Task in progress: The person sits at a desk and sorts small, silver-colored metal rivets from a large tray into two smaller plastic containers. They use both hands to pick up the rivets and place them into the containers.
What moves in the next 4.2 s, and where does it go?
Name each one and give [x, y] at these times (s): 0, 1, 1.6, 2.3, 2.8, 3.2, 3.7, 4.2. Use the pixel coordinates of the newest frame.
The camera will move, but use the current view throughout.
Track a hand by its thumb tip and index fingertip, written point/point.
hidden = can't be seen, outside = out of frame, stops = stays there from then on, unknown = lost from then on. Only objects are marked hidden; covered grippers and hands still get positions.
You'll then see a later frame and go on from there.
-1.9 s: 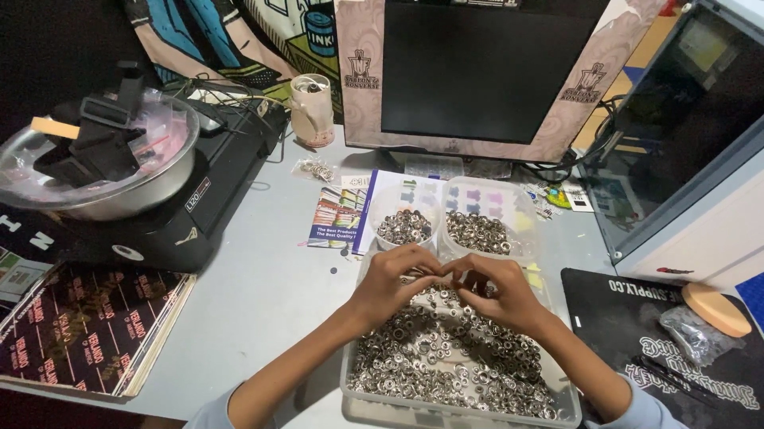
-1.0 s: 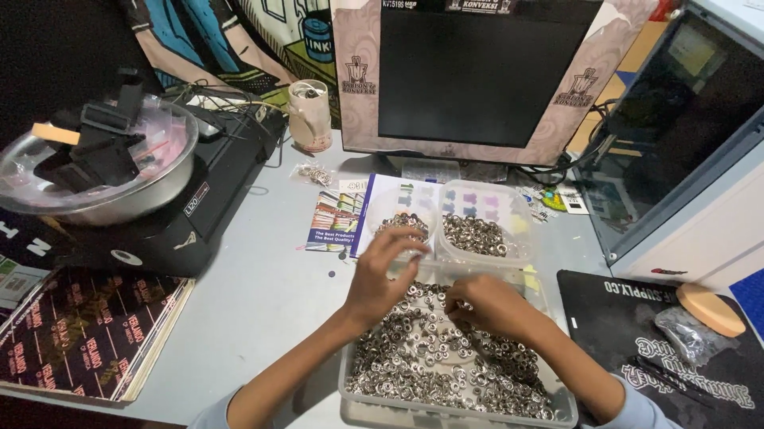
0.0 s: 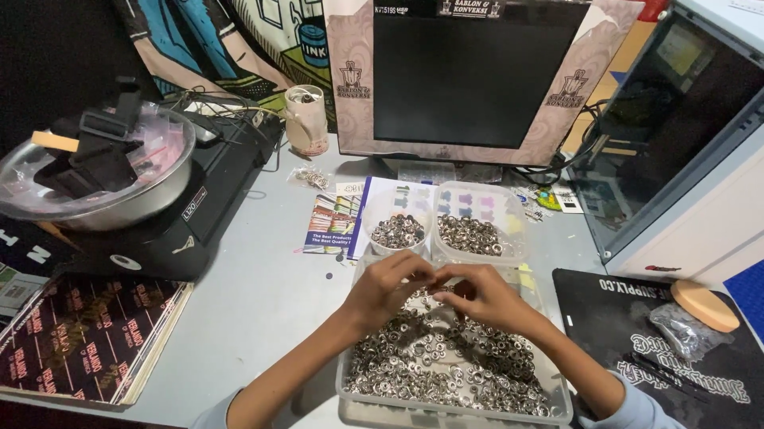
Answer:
small silver rivet: hidden hidden [448, 291] [408, 258] hidden hidden hidden hidden
small silver rivet: hidden hidden hidden hidden hidden hidden [434, 287] [411, 248]
left hand: [429, 284]/[434, 279] [416, 270]/[422, 257] [434, 300]/[441, 276] [410, 262]/[417, 258] [397, 246]/[405, 220] [426, 278]/[433, 264] [436, 295]/[438, 282] [403, 252]/[413, 251]
right hand: [438, 298]/[428, 287] [480, 379]/[483, 379] [452, 296]/[448, 288] [453, 310]/[440, 304] [456, 324]/[445, 321] [455, 326]/[448, 319] [438, 291]/[433, 287] [452, 331]/[441, 328]

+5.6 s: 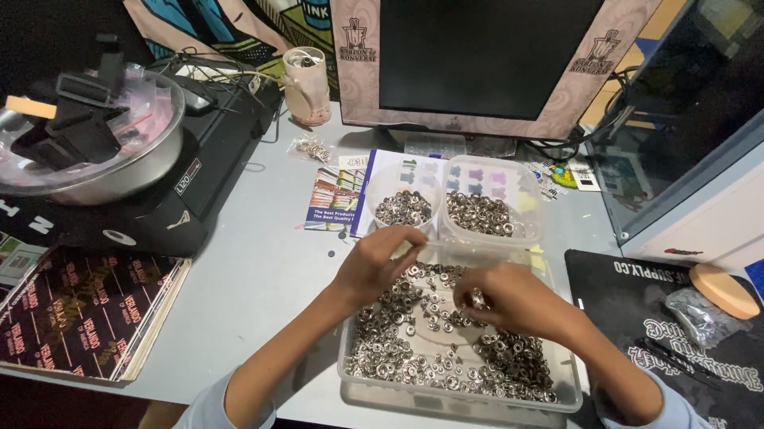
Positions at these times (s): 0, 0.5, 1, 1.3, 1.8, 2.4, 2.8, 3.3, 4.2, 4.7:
small silver rivet: [424, 243] [401, 220] hidden hidden hidden hidden hidden hidden hidden hidden
small silver rivet: hidden hidden hidden hidden hidden hidden hidden hidden [486, 267] [513, 251]
left hand: [419, 251]/[425, 247] [400, 226]/[404, 211] [425, 253]/[433, 252] [423, 275]/[430, 276] [414, 278]/[421, 279] [411, 280]/[418, 282] [411, 280]/[418, 284] [411, 280]/[418, 283] [410, 283]/[419, 282] [405, 275]/[422, 283]
right hand: [468, 314]/[459, 301] [481, 352]/[475, 352] [479, 349]/[476, 349] [482, 347]/[476, 346] [504, 256]/[493, 248] [505, 261]/[493, 252] [503, 298]/[496, 292] [498, 302]/[499, 295] [490, 271]/[478, 266] [516, 258]/[509, 255]

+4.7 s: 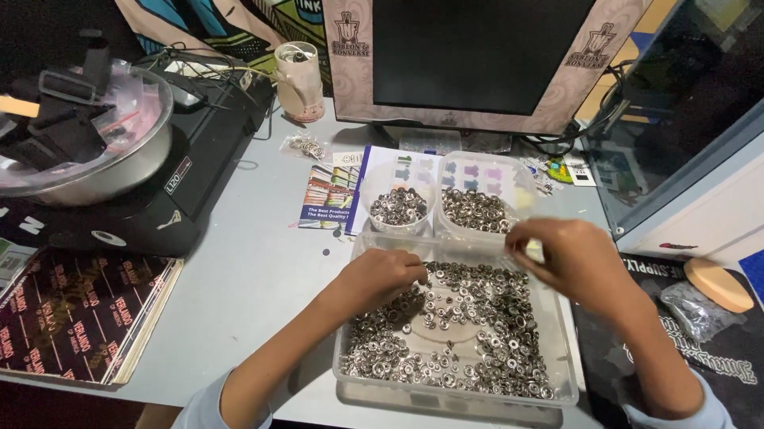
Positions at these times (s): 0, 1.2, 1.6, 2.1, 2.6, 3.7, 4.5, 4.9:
left hand: [401, 272]/[418, 280] [405, 284]/[415, 280] [405, 279]/[417, 278] [406, 275]/[414, 282] [404, 279]/[419, 278] [426, 289]/[424, 278] stops
right hand: [512, 254]/[505, 252] [508, 235]/[506, 227] [482, 285]/[459, 263] [505, 362]/[504, 366] [499, 284]/[488, 283] [511, 228]/[503, 217] [488, 311]/[476, 304] [473, 271]/[462, 259]

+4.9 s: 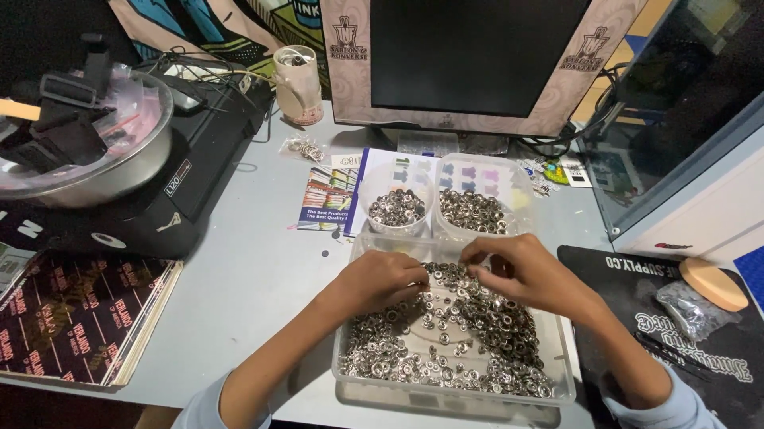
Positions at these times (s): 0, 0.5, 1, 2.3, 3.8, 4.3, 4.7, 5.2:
small silver rivet: [466, 266] [501, 215] hidden hidden hidden hidden hidden hidden
small silver rivet: hidden hidden hidden hidden hidden hidden [435, 277] [421, 255]
left hand: [418, 290]/[418, 282] [422, 290]/[419, 282] [419, 290]/[419, 282] [417, 262]/[420, 256] [405, 241]/[417, 236] [413, 247]/[420, 231] [431, 292]/[446, 259] [420, 261]/[430, 249]
right hand: [470, 272]/[458, 260] [502, 220]/[499, 200] [491, 293]/[478, 288] [499, 291]/[487, 284] [464, 287]/[445, 278] [462, 295]/[448, 283] [444, 284]/[438, 275] [445, 281]/[437, 268]

